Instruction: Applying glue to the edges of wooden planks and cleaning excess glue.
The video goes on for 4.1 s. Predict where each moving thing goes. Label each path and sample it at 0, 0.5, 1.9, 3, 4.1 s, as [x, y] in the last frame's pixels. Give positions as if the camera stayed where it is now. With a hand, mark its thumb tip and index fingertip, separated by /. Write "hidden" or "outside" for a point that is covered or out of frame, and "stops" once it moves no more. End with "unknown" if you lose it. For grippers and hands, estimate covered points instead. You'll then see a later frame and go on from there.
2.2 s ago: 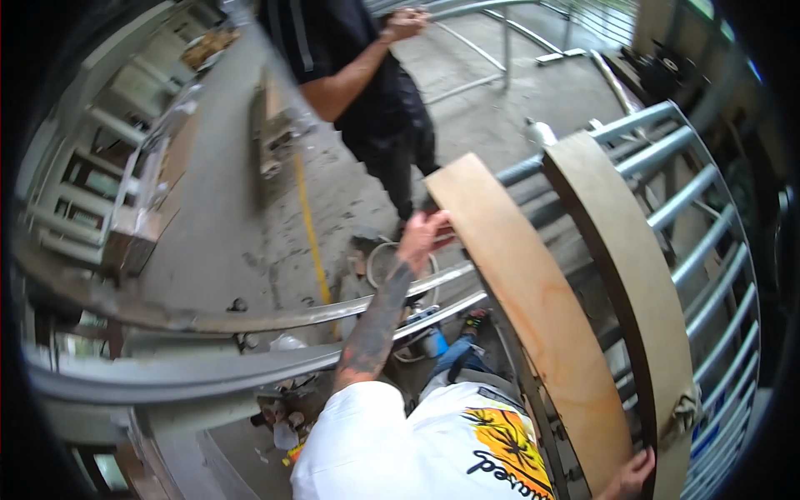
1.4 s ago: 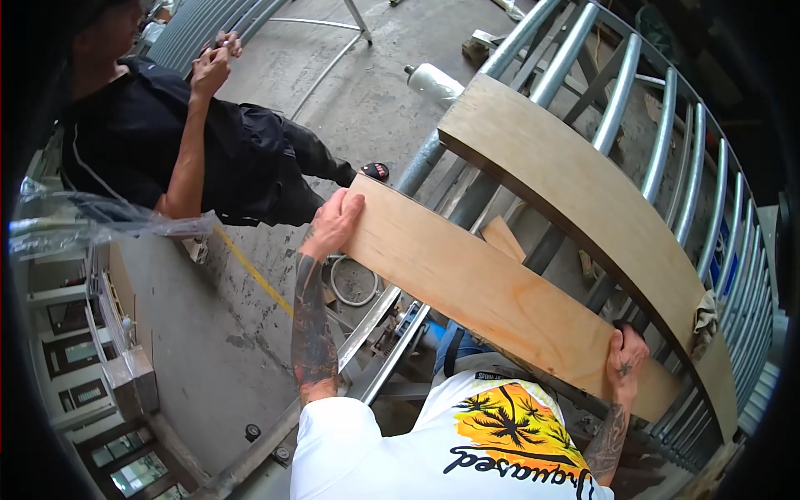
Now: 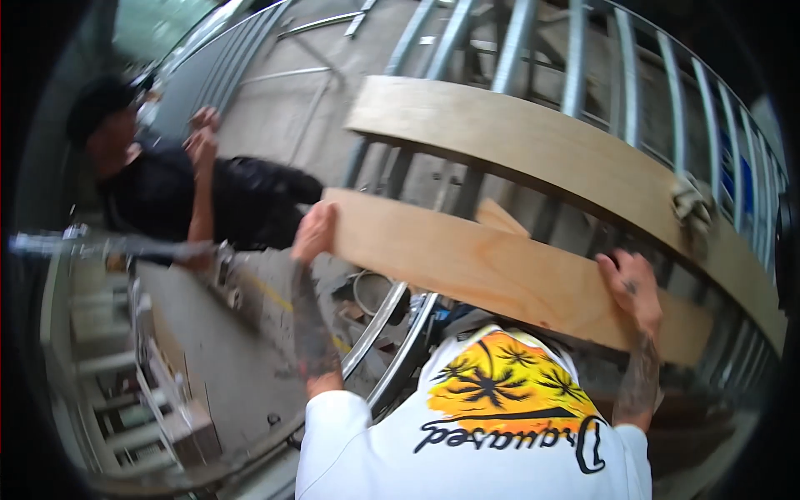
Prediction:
short light wooden plank: [500, 270] [485, 263] [473, 262] [446, 259] [449, 260]
left hand: [333, 207]/[333, 208] [339, 214]/[338, 216] [333, 213]/[328, 211] [311, 203]/[298, 192] [334, 202]/[324, 190]
right hand: [602, 258]/[612, 261] [611, 251]/[627, 259] [623, 248]/[630, 259] [604, 258]/[615, 251] [601, 255]/[609, 247]

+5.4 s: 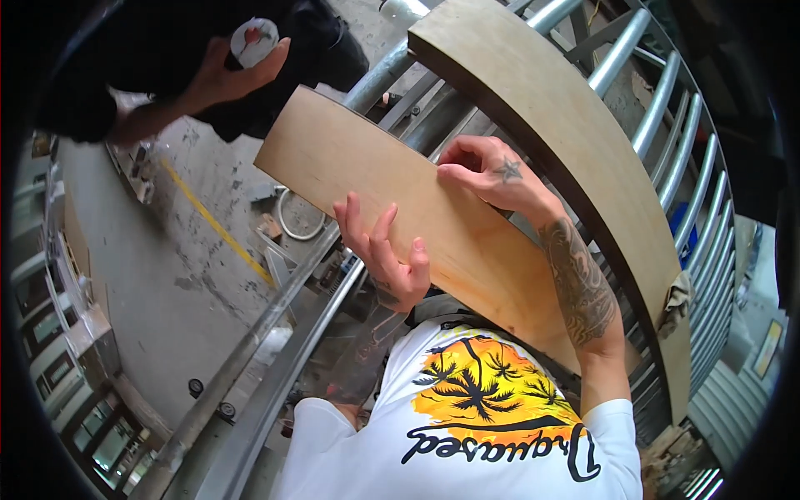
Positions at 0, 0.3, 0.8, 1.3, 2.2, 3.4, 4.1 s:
short light wooden plank: [460, 237] [444, 230] [462, 221] [467, 233] [465, 241] [461, 241] [455, 239]
left hand: [417, 241]/[393, 206] [414, 250]/[397, 216] [424, 231]/[416, 205] [407, 228]/[400, 200] [413, 243]/[409, 217] [392, 306]/[372, 271] [390, 315]/[375, 289]
right hand: [444, 173]/[445, 165] [443, 169]/[445, 176] [467, 155]/[468, 161] [451, 153]/[445, 156] [465, 140]/[453, 148] [500, 233]/[499, 210] [503, 232]/[501, 208]

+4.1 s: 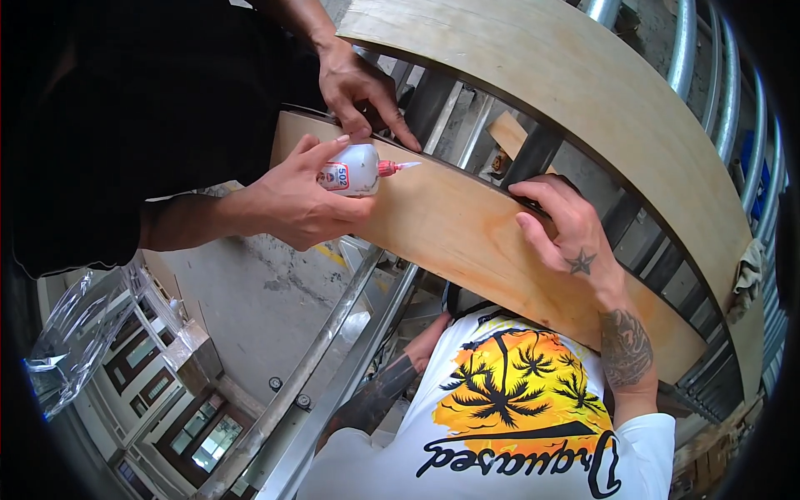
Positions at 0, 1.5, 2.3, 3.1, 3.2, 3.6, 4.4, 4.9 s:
short light wooden plank: [472, 235] [472, 231] [486, 233] stops
left hand: [445, 301]/[430, 277] [448, 304]/[443, 291] [452, 295]/[451, 281] [453, 290]/[456, 287] [453, 291]/[456, 287] [457, 293]/[462, 295] [456, 292]/[463, 305] [456, 292]/[465, 310]

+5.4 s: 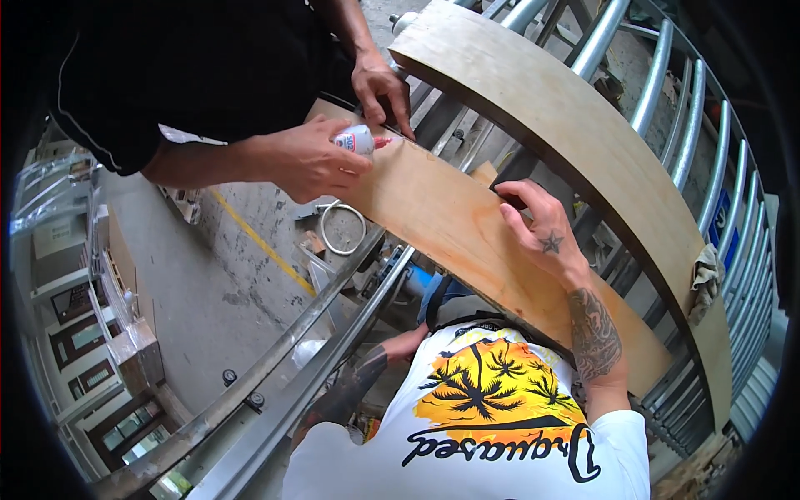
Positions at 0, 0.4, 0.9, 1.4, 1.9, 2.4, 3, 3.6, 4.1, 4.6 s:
short light wooden plank: [472, 227] [472, 233] [479, 246] [465, 245] [448, 262] [450, 261] [449, 263] [447, 260] [446, 268] [514, 292]
left hand: [429, 319]/[437, 348] [420, 439]/[477, 406] [430, 476]/[467, 458] [449, 264]/[439, 256] [460, 280]/[458, 273] [467, 285]/[459, 277] [469, 291]/[456, 282] [468, 281]/[454, 280] [470, 287]/[456, 282] [403, 245]/[405, 238]
right hand: [509, 207]/[504, 192] [559, 227]/[550, 208] [594, 289]/[594, 275] [591, 287]/[600, 271] [595, 291]/[600, 266] [596, 292]/[603, 270] [596, 289]/[603, 271] [596, 284]/[601, 270] [602, 293]/[608, 277] [665, 325]/[673, 320]

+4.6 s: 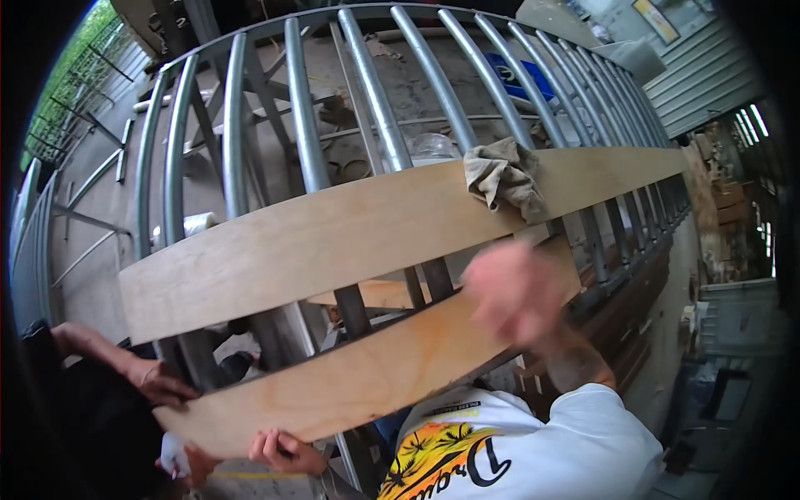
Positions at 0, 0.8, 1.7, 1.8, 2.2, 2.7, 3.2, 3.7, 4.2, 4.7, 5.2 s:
short light wooden plank: [394, 362] [305, 396] [300, 404] [299, 403] [294, 403] [300, 413] [290, 433] [274, 412] [279, 407] [283, 403] [293, 401]
crumpled gray-beige rag: [504, 177] [239, 349] [232, 370] [233, 369] [251, 356] [300, 372] [235, 374] [222, 369] [220, 369] [232, 366] [254, 356]
left hand: [275, 437]/[272, 432] [282, 434]/[273, 428] [270, 434]/[261, 426] [270, 432]/[260, 424] [267, 431]/[262, 423] [269, 439]/[261, 433] [274, 446]/[267, 439] [271, 433]/[264, 428] [270, 425]/[260, 421] [269, 422]/[261, 417] [263, 418]/[256, 414]
right hand: [477, 310]/[481, 296] [244, 353]/[249, 333] [233, 360]/[214, 362] [234, 356]/[217, 357] [245, 344]/[248, 351] [309, 385]/[284, 368] [233, 363]/[238, 371] [241, 375]/[212, 357] [231, 367]/[216, 358] [240, 362]/[220, 357] [269, 347]/[240, 340]

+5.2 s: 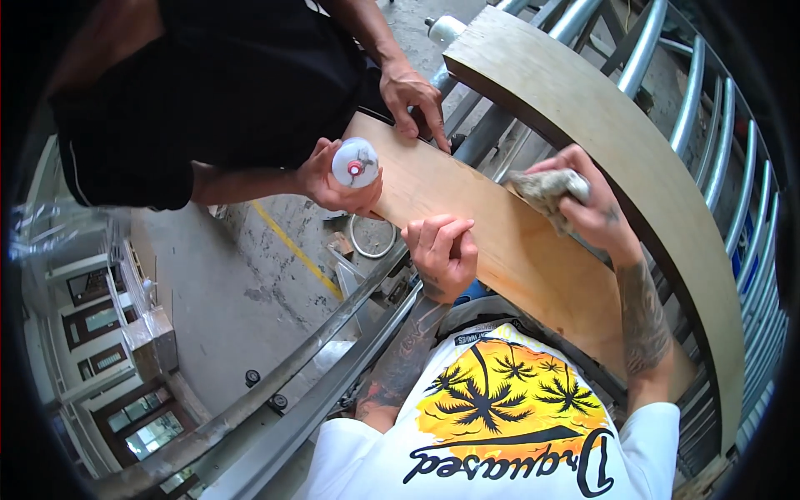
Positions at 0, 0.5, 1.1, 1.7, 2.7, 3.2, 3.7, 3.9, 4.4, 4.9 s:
short light wooden plank: [515, 252] [528, 258] [526, 253] [519, 257] [508, 248] [512, 247] [498, 275] [493, 279] [511, 251] [530, 267]
crumpled gray-beige rag: [550, 194] [670, 304] [634, 316] [627, 305] [585, 271] [578, 269] [502, 207] [474, 181] [592, 274] [649, 313]
left hand: [464, 233]/[468, 224] [460, 225]/[464, 218] [447, 219]/[453, 212] [454, 230]/[462, 223] [459, 238]/[467, 229] [465, 241]/[463, 226] [444, 228]/[399, 201] [450, 222]/[401, 200] [448, 230]/[404, 204] [415, 213]/[388, 192]
right hand: [568, 203]/[553, 171] [677, 325]/[690, 308] [628, 334]/[644, 321] [616, 320]/[633, 308] [571, 282]/[585, 277] [566, 289]/[577, 281] [476, 238]/[476, 221] [450, 208]/[445, 188] [590, 299]/[589, 283] [684, 322]/[684, 289]

